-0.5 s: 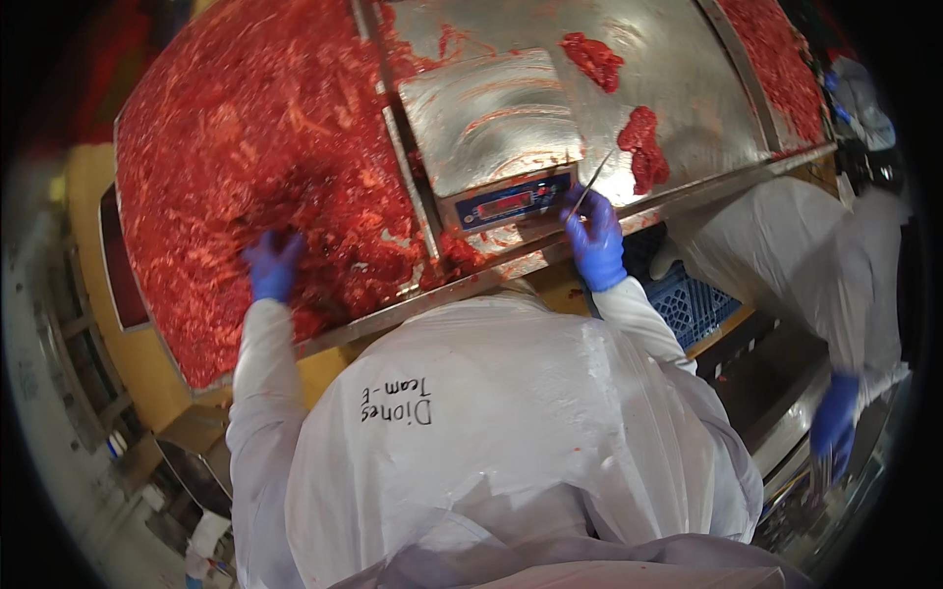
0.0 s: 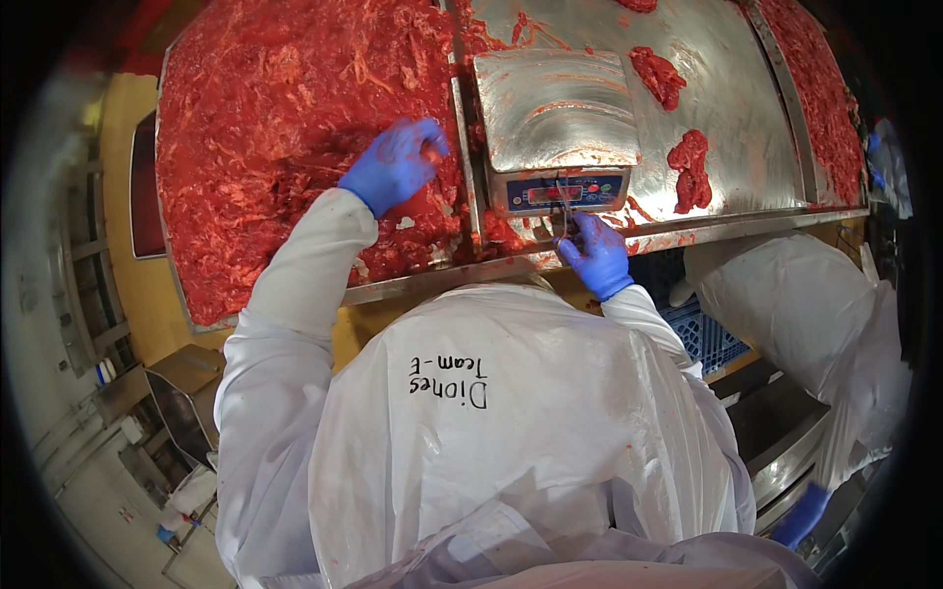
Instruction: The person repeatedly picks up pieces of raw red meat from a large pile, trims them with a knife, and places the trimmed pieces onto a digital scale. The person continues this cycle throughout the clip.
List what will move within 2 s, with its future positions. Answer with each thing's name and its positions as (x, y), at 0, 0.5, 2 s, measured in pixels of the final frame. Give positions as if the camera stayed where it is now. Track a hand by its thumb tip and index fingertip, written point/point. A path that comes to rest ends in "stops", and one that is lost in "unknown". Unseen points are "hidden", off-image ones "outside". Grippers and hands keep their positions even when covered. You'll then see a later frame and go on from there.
metal scissors: (566, 215) (578, 226) (582, 196)
left hand: (428, 162)/(442, 145) (514, 101)/(517, 63) (502, 171)/(504, 158)
right hand: (562, 245)/(570, 215) (569, 248)/(579, 221) (592, 212)/(572, 215)

